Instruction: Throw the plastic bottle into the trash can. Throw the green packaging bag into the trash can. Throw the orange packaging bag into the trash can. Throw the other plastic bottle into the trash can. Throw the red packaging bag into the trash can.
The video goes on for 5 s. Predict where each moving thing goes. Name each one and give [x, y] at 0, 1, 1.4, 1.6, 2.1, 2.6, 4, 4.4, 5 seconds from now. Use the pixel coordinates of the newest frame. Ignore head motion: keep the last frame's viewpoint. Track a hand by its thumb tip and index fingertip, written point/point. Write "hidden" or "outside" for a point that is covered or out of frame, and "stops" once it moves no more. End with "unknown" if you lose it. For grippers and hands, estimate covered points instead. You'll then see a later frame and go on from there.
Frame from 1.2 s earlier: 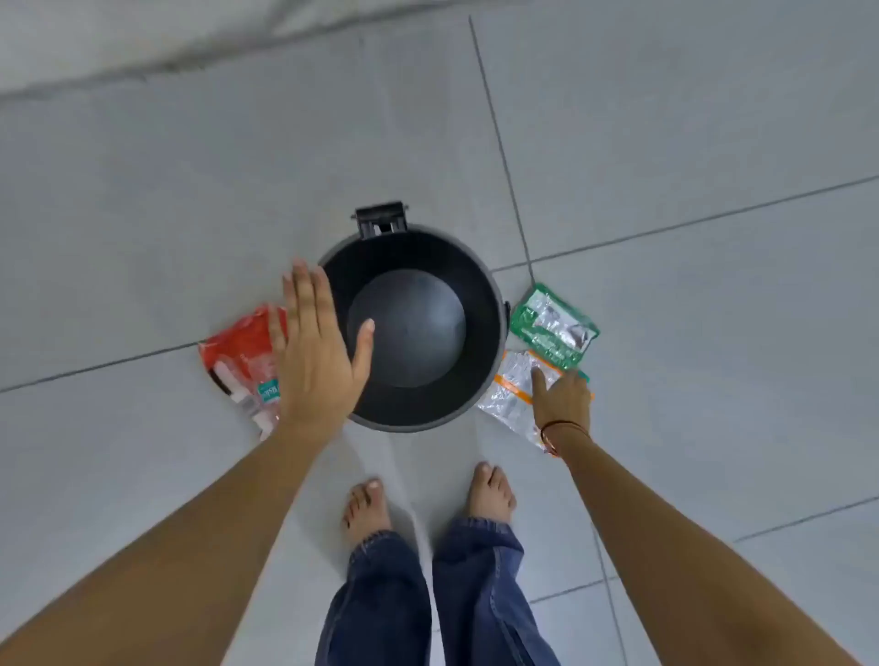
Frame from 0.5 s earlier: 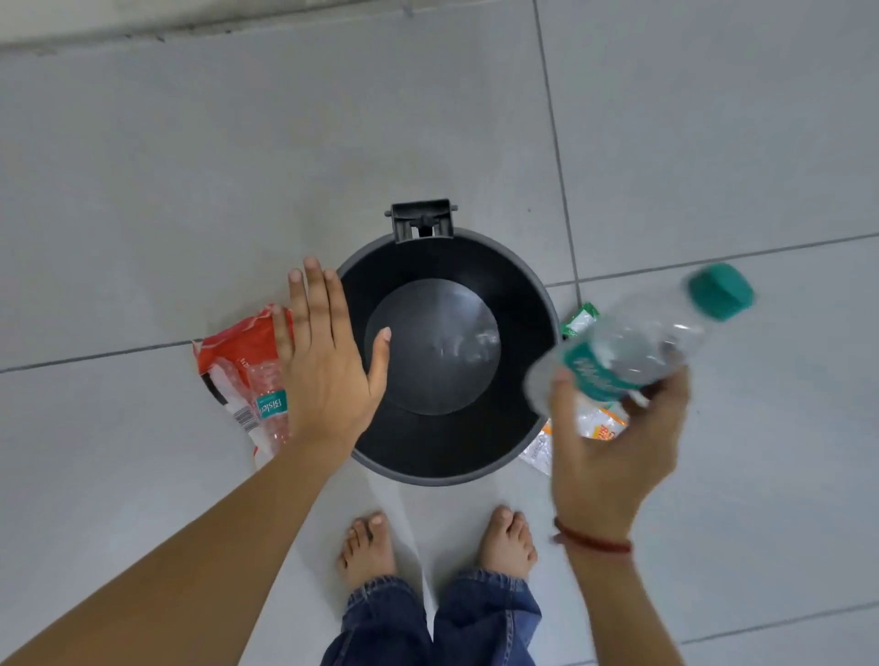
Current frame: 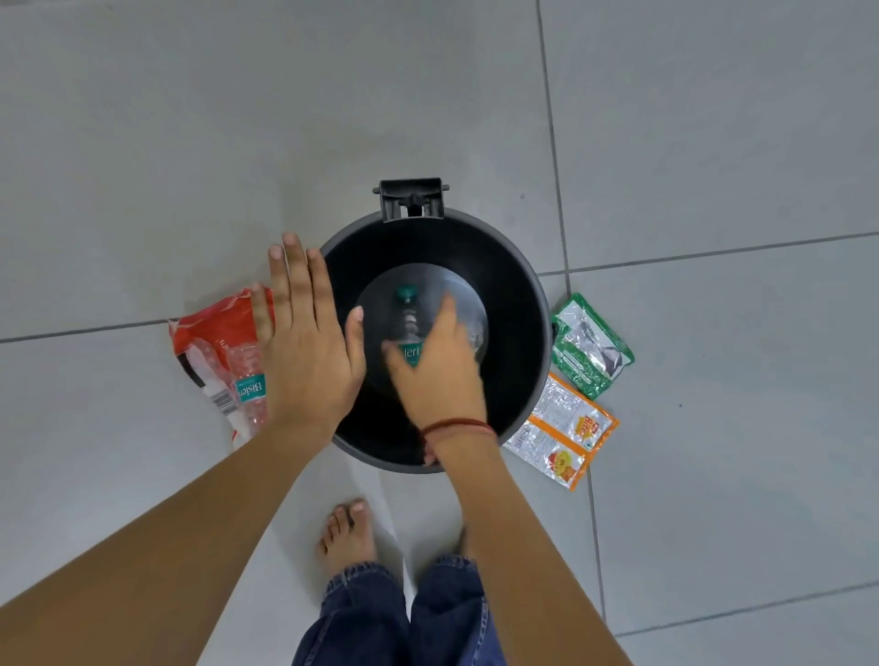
green packaging bag: [591, 345] [626, 269] [432, 358] [416, 361] [416, 361] [416, 361] [416, 361] hidden hidden
orange and silver packaging bag: [560, 431] [560, 431] [560, 431] [560, 431] [534, 453] [582, 368] [420, 350] stops
clear plastic bottle with teal label: [250, 384] [250, 384] [250, 384] [250, 384] [250, 384] [250, 384] [224, 381] [381, 358] [378, 324]
red Coca-Cola packaging bag: [224, 357] [224, 357] [224, 357] [224, 357] [224, 357] [224, 357] [224, 357] [224, 357] [254, 369]
left hand: [352, 302]/[300, 248] [353, 300]/[305, 243] [346, 302]/[303, 244] [347, 302]/[305, 244] [352, 303]/[305, 242] [353, 309]/[308, 246] [261, 381]/[215, 388] [339, 331]/[282, 283] [327, 420]/[292, 386]
right hand: [391, 336]/[450, 281] [601, 316]/[625, 262] [409, 392]/[418, 323] [565, 286]/[571, 262] [532, 395]/[537, 383] [659, 278]/[664, 252] [468, 299]/[520, 233] [475, 297]/[521, 235] [479, 295]/[524, 233]

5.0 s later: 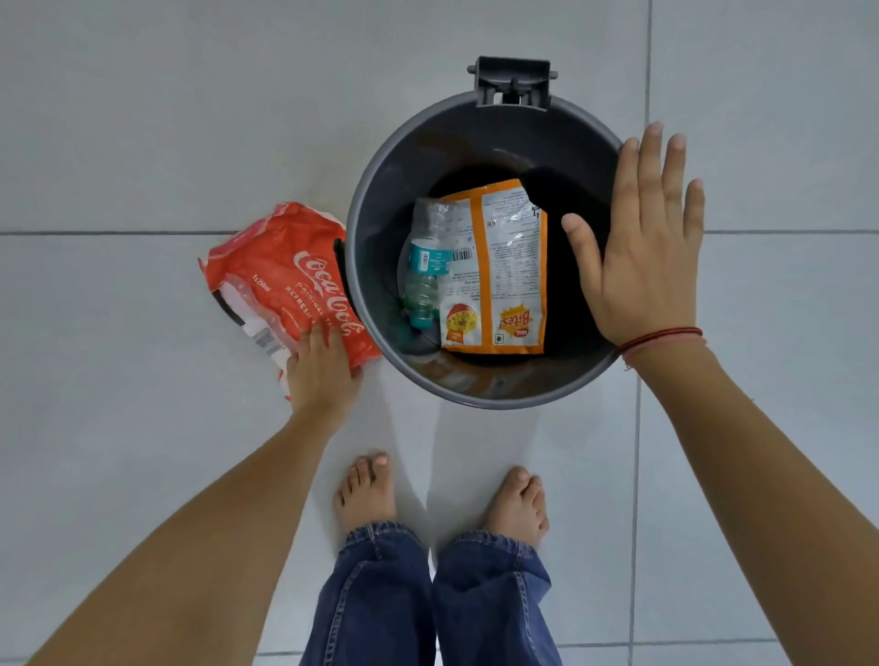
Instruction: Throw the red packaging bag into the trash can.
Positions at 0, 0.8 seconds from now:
red Coca-Cola packaging bag: [291, 293] [449, 200]
left hand: [360, 361]/[328, 318] [515, 272]/[488, 216]
right hand: [574, 206]/[639, 136] [597, 198]/[633, 139]

